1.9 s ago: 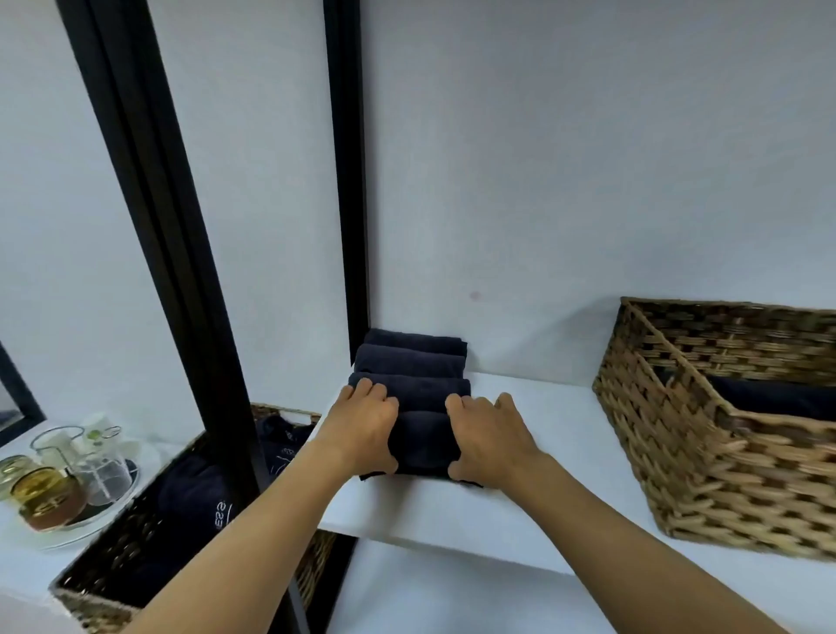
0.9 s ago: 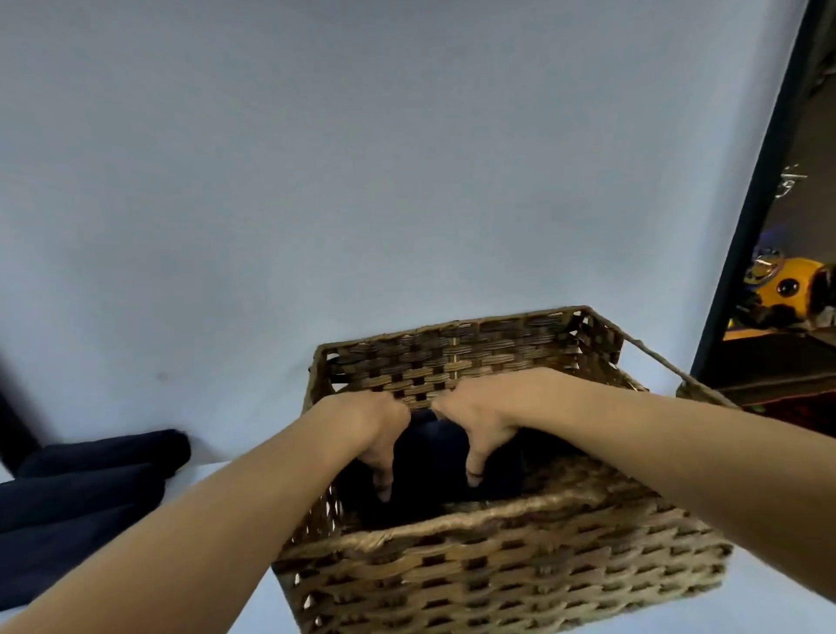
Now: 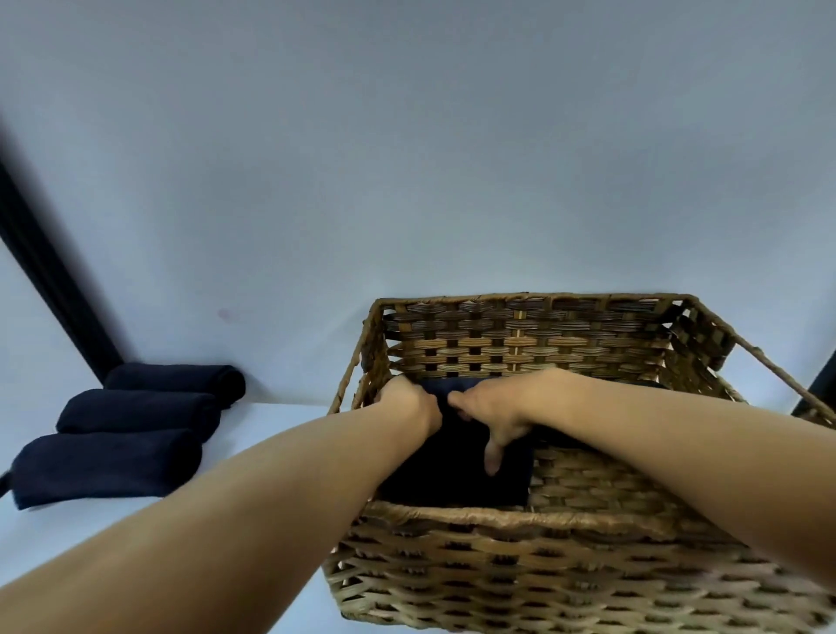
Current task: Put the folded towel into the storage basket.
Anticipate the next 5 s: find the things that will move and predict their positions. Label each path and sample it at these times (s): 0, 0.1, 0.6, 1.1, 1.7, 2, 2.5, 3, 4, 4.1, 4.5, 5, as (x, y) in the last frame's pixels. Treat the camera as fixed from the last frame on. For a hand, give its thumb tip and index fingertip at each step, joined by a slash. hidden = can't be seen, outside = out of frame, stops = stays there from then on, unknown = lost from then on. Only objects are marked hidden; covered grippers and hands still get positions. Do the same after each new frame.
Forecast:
rolled navy towel: (451, 457) (451, 457) (468, 453) (485, 449) (485, 449) (485, 449) (485, 449) (485, 449) (469, 457) (462, 457) (447, 445) (447, 445)
rolled navy towel: (107, 467) (107, 467) (107, 467) (110, 467) (110, 385) (315, 314) (640, 401) (607, 450) (611, 459) (612, 460) (611, 443) (611, 443)
left hand: (397, 431)/(413, 419) (402, 423)/(421, 404) (185, 387)/(199, 354) (64, 480)/(84, 440) (85, 408)/(95, 370) (253, 332)/(268, 282) (600, 437)/(586, 384) (563, 463)/(567, 413) (454, 476)/(459, 418) (460, 468)/(466, 414) (455, 417)/(460, 378) (145, 384)/(166, 357)
right hand: (491, 471)/(456, 414) (478, 455)/(454, 408) (181, 368)/(181, 340) (128, 488)/(141, 440) (150, 391)/(153, 357) (348, 339)/(338, 285) (694, 420)/(652, 376) (652, 466)/(609, 414) (592, 462)/(577, 415) (581, 461)/(566, 419) (541, 418)/(532, 379) (155, 366)/(157, 337)

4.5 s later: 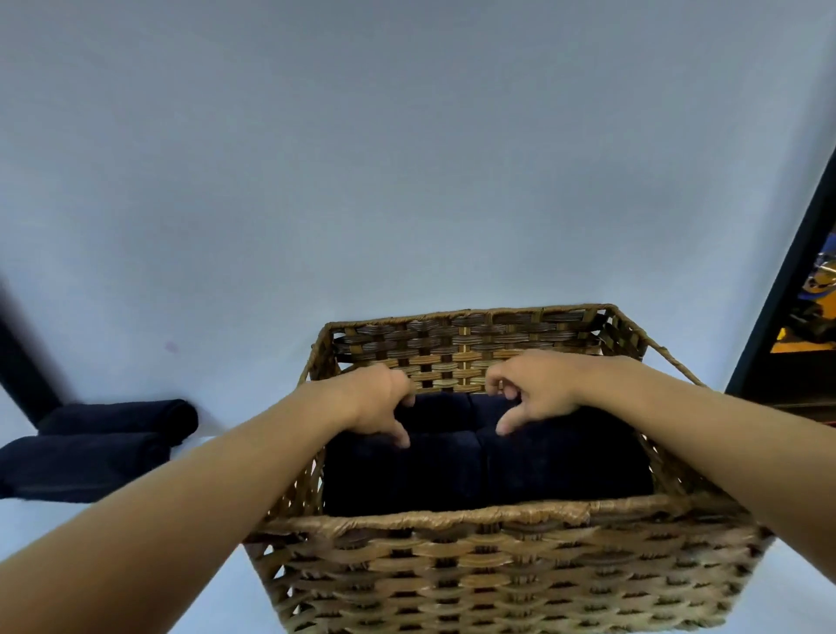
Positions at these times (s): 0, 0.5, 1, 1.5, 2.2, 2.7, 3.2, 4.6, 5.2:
rolled navy towel: (81, 464) (81, 464) (70, 477) (49, 481) (380, 387) (420, 482) (408, 492) stops
rolled navy towel: (120, 420) (120, 420) (120, 420) (120, 420) (120, 420) (120, 420) (120, 420) (124, 428) (134, 433)
left hand: (407, 435)/(412, 396) (82, 425)/(106, 395) (29, 477)/(63, 441) (17, 498)/(31, 457) (342, 439)/(353, 382) (379, 511)/(380, 480) (382, 517)/(387, 468) (56, 437)/(87, 419) (85, 437)/(92, 409)
right hand: (487, 428)/(479, 391) (88, 406)/(92, 375) (92, 486)/(106, 452) (100, 489)/(102, 441) (445, 436)/(430, 382) (457, 508)/(447, 471) (449, 519)/(418, 452) (127, 442)/(123, 408) (134, 431)/(143, 405)

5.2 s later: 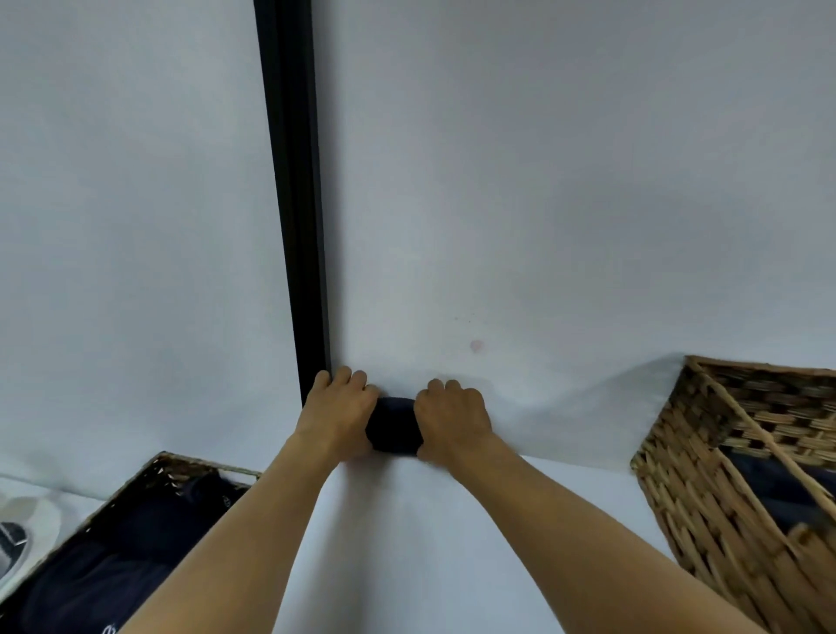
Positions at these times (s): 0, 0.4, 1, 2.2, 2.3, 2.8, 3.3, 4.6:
rolled navy towel: outside outside outside outside outside outside (464, 521) (464, 521)
rolled navy towel: (395, 425) (553, 340) outside outside outside outside outside outside
left hand: (368, 424)/(368, 393) (536, 365)/(531, 333) outside outside outside outside (817, 542)/(812, 510) unknown
right hand: (426, 430)/(429, 401) (627, 368)/(625, 319) outside outside outside outside outside unknown

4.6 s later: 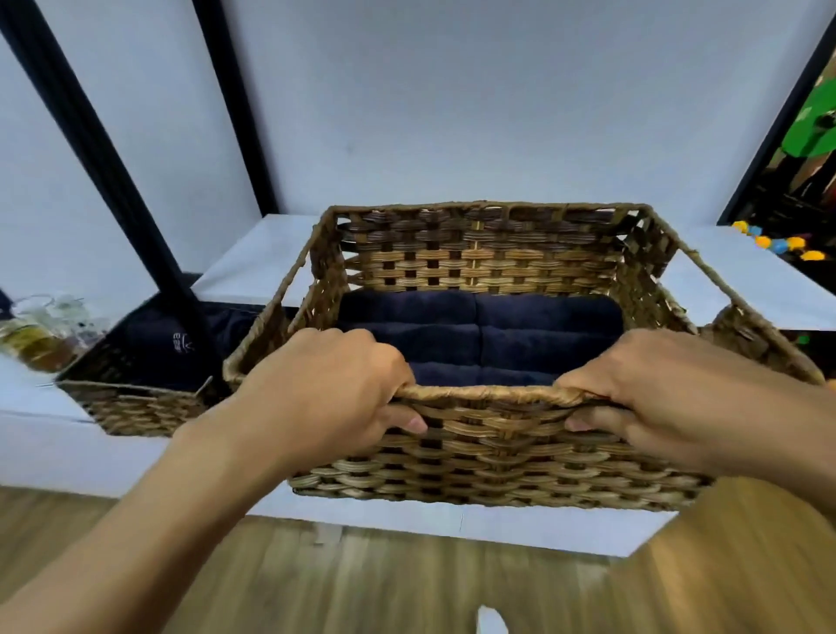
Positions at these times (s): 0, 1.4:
large wicker basket: (496, 359) (432, 388)
left hand: (439, 425)/(390, 412) (384, 397)/(380, 399)
right hand: (554, 426)/(587, 443) (457, 397)/(440, 395)

